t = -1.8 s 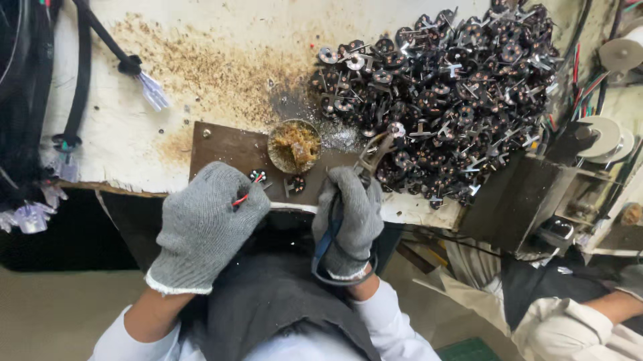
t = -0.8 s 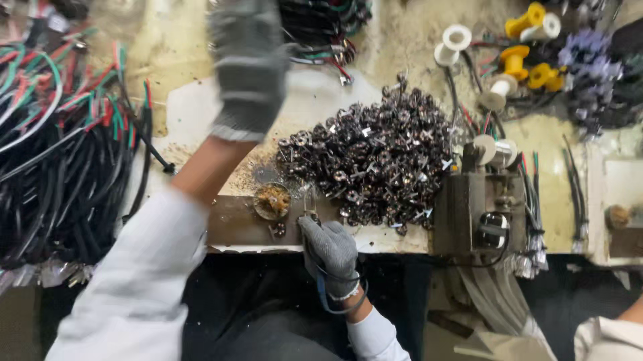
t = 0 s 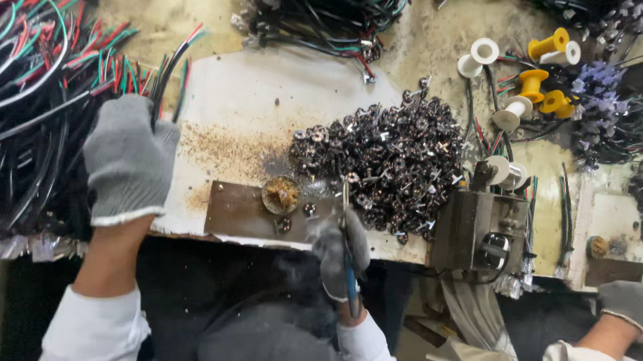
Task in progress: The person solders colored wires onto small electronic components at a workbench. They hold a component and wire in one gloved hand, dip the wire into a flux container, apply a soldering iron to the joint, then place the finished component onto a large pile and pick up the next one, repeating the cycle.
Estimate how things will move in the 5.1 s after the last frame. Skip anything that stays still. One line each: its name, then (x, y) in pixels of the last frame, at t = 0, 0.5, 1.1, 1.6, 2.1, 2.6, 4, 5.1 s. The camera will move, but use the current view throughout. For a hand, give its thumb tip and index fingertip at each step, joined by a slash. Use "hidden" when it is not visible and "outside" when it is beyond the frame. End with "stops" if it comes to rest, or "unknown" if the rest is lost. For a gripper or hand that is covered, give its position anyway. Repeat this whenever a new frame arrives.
soldering iron with blue handle: (348, 241) (344, 284) (363, 267) (364, 267) (345, 273) (343, 277) (350, 281) (337, 286)
black cable with colored wires: (158, 100) (288, 298) (276, 284) (291, 275) (295, 277) (279, 289) (258, 263) (264, 260)
left hand: (172, 124)/(152, 116) (274, 308)/(282, 283) (272, 287)/(276, 284) (293, 281)/(290, 277) (293, 284)/(290, 281) (291, 284)/(283, 268) (278, 257)/(271, 251) (284, 257)/(273, 250)
right hand: (333, 231)/(337, 214) (315, 270)/(319, 264) (343, 271)/(371, 247) (336, 277)/(366, 248) (312, 278)/(338, 247) (314, 277)/(342, 246) (322, 277)/(324, 272) (322, 294)/(322, 274)

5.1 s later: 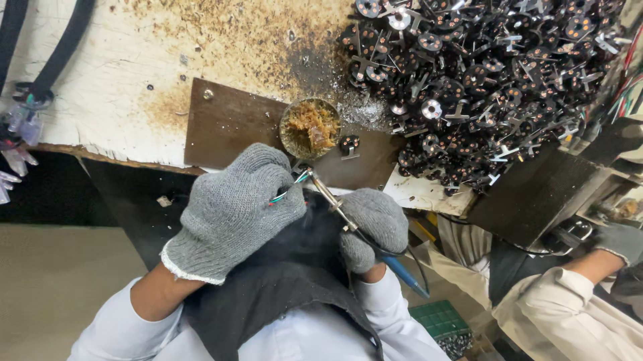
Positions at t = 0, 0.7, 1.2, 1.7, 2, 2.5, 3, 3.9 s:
soldering iron with blue handle: (362, 233) (366, 237) (359, 237) (366, 230) (366, 230) (378, 222) (471, 246) (418, 222)
right hand: (342, 241)/(344, 211) (342, 231)/(350, 216) (333, 243)/(339, 222) (340, 226)/(342, 204) (341, 223)/(342, 202) (347, 209)/(350, 196) (415, 246)/(427, 224) (386, 216)/(385, 206)

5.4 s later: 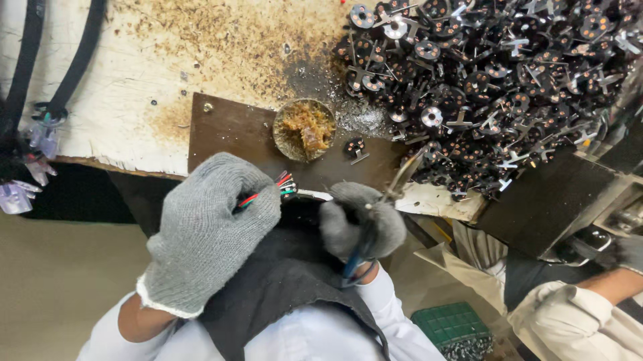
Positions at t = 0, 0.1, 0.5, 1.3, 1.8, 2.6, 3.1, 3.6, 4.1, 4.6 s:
soldering iron with blue handle: (376, 213) (345, 209) (343, 209) (340, 203) (377, 234) (365, 242) (359, 241) (373, 236) (374, 242) (366, 246)
black cable with colored wires: (246, 202) (265, 207) (280, 200) (281, 191) (286, 195) (284, 203) (284, 204) (288, 201) (288, 204) (293, 206)
small round black component: (287, 188) (302, 186) (314, 182) (300, 172) (299, 176) (299, 177) (298, 175) (300, 176) stops
left hand: (283, 193)/(274, 188) (290, 199)/(280, 191) (290, 200)/(290, 187) (297, 192)/(285, 179) (302, 199)/(287, 188) (305, 203)/(286, 192) (305, 196)/(288, 193) (305, 194)/(288, 191) (307, 200)/(291, 193) (308, 202)/(288, 198)
right hand: (340, 200)/(343, 190) (319, 209)/(326, 187) (307, 191)/(334, 181) (309, 179)/(318, 170) (342, 216)/(344, 202) (335, 234)/(340, 216) (335, 238)/(342, 215) (351, 226)/(353, 207) (348, 234)/(352, 219) (348, 229)/(350, 215)

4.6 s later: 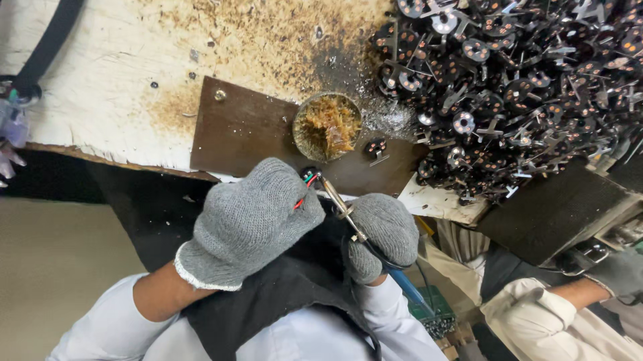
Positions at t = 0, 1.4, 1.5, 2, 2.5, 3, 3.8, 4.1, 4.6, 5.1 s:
soldering iron with blue handle: (368, 245) (402, 226) (465, 267) (402, 202) (401, 109) (400, 207) (376, 202) (377, 207) (362, 207) (368, 203)
black cable with colored wires: (298, 204) (289, 188) (292, 187) (249, 188) (255, 179) stops
small round black component: (310, 175) (310, 165) (311, 165) (273, 159) (281, 154) stops
small round black component: (376, 148) (376, 148) (376, 148) (378, 147) (328, 178) stops
small round black component: hidden hidden hidden hidden (381, 2) outside stops
small round black component: hidden hidden hidden hidden hidden (381, 159) (353, 165) (365, 164) hidden hidden
left hand: (315, 199)/(294, 195) (311, 191)/(291, 179) (316, 192)/(294, 181) (277, 168)/(260, 175) (280, 165)/(260, 172) (284, 172)/(262, 175) (282, 168)/(261, 173) (284, 170)/(261, 174) (283, 170)/(262, 175) (276, 167)/(255, 173)
right hand: (351, 227)/(353, 212) (394, 214)/(381, 189) (442, 259)/(434, 225) (380, 174)/(391, 158) (384, 101)/(406, 57) (380, 170)/(400, 163) (357, 175)/(370, 167) (351, 175)/(375, 163) (338, 181)/(351, 173) (360, 169)/(376, 161)

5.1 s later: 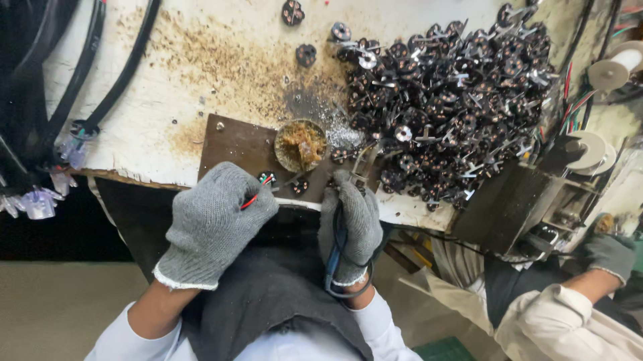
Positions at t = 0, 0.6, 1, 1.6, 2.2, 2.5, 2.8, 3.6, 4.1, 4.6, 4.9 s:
soldering iron with blue handle: (344, 213) (335, 211) (339, 210) (337, 204) stops
black cable with colored wires: (247, 204) (239, 262) hidden hidden hidden hidden hidden hidden hidden hidden hidden
small round black component: (267, 179) (273, 207) hidden hidden hidden hidden hidden hidden hidden hidden hidden
small round black component: (292, 12) (292, 12) (302, 3) outside hidden hidden hidden hidden hidden hidden hidden
left hand: (265, 190)/(248, 196) (217, 240)/(226, 227) outside (314, 36)/(331, 9) (334, 96)/(340, 53) (344, 99)/(359, 58) (347, 99)/(367, 36) (332, 88)/(342, 76) (333, 104)/(353, 66) (334, 101)/(353, 74) outside
right hand: (334, 186)/(344, 177) (326, 199)/(328, 194) (330, 191)/(332, 187) (327, 186)/(333, 179) (322, 191)/(328, 183) stops

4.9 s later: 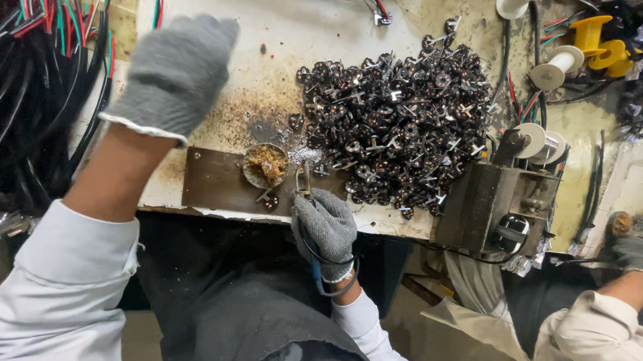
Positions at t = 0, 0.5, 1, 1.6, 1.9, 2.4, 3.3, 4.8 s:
soldering iron with blue handle: (306, 221) (306, 220) (307, 222) (306, 221) (358, 241) (348, 232) (339, 259) (304, 229)
black cable with colored wires: (131, 83) (131, 83) (131, 83) (123, 85) (120, 85) (114, 87) (279, 245) (231, 196)
left hand: (215, 48)/(212, 48) (201, 63)/(184, 41) outside (134, 63)/(94, 43) (121, 86)/(95, 73) (142, 96)/(120, 84) (280, 278)/(281, 255) (259, 204)/(249, 204)
right hand: (295, 209)/(296, 202) (297, 208)/(298, 200) (298, 206)/(298, 198) (291, 206)/(294, 197) (328, 220)/(336, 199) (338, 222)/(349, 204) (314, 257)/(341, 237) (277, 227)/(297, 212)

